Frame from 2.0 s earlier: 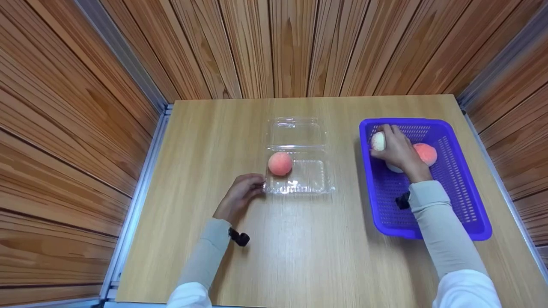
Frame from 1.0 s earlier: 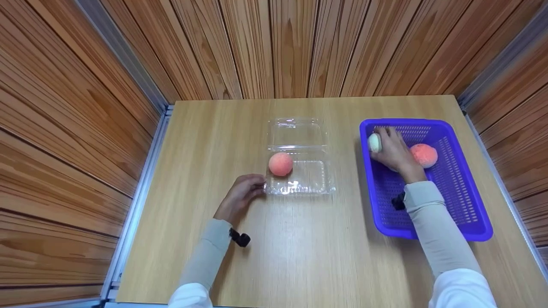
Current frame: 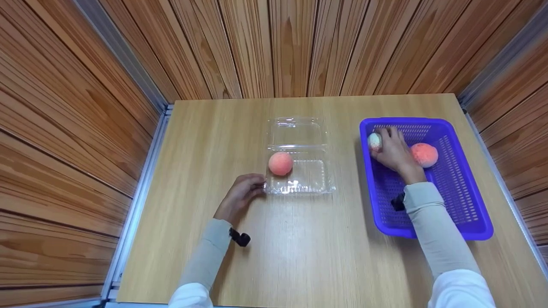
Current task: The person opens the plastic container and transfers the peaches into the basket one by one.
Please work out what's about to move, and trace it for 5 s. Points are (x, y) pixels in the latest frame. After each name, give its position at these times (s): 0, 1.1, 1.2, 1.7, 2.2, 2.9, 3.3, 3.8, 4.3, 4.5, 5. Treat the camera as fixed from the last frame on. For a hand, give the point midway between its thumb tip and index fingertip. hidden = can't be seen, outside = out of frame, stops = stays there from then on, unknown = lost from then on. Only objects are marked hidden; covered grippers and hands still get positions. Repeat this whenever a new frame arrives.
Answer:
right hand: (379, 142) (379, 141) (379, 141) (379, 140) (380, 139) (378, 137) (377, 136) (375, 134) (369, 135) (368, 135) (363, 134)

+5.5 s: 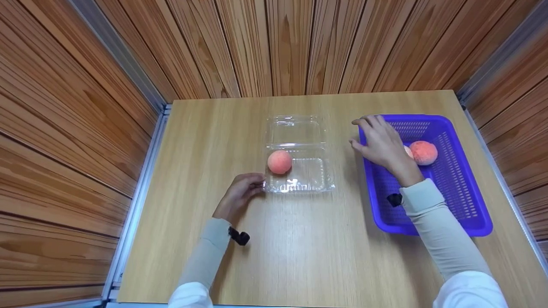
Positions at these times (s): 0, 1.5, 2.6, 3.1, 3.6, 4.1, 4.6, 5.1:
right hand: (357, 133) (340, 136) (325, 141) (320, 142) (315, 144) (310, 148) (304, 150) (299, 154)

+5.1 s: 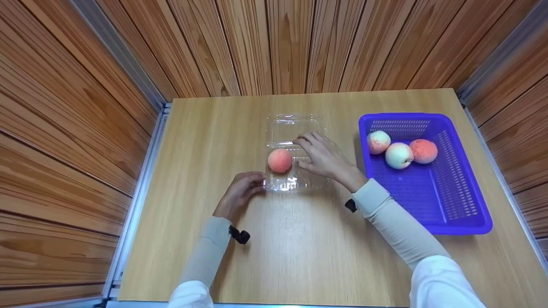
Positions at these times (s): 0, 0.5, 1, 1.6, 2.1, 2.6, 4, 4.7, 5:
right hand: (299, 152) (295, 155) (291, 156) (287, 158) (285, 160) (284, 161) (279, 164) stops

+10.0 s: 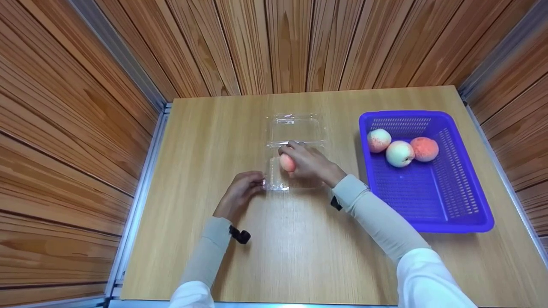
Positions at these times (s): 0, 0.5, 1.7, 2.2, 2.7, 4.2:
orange-pink peach: (289, 162) (291, 159) (295, 158) (298, 157) (299, 155) (309, 152)
right hand: (288, 163) (290, 162) (293, 162) (296, 161) (298, 160) (307, 155)

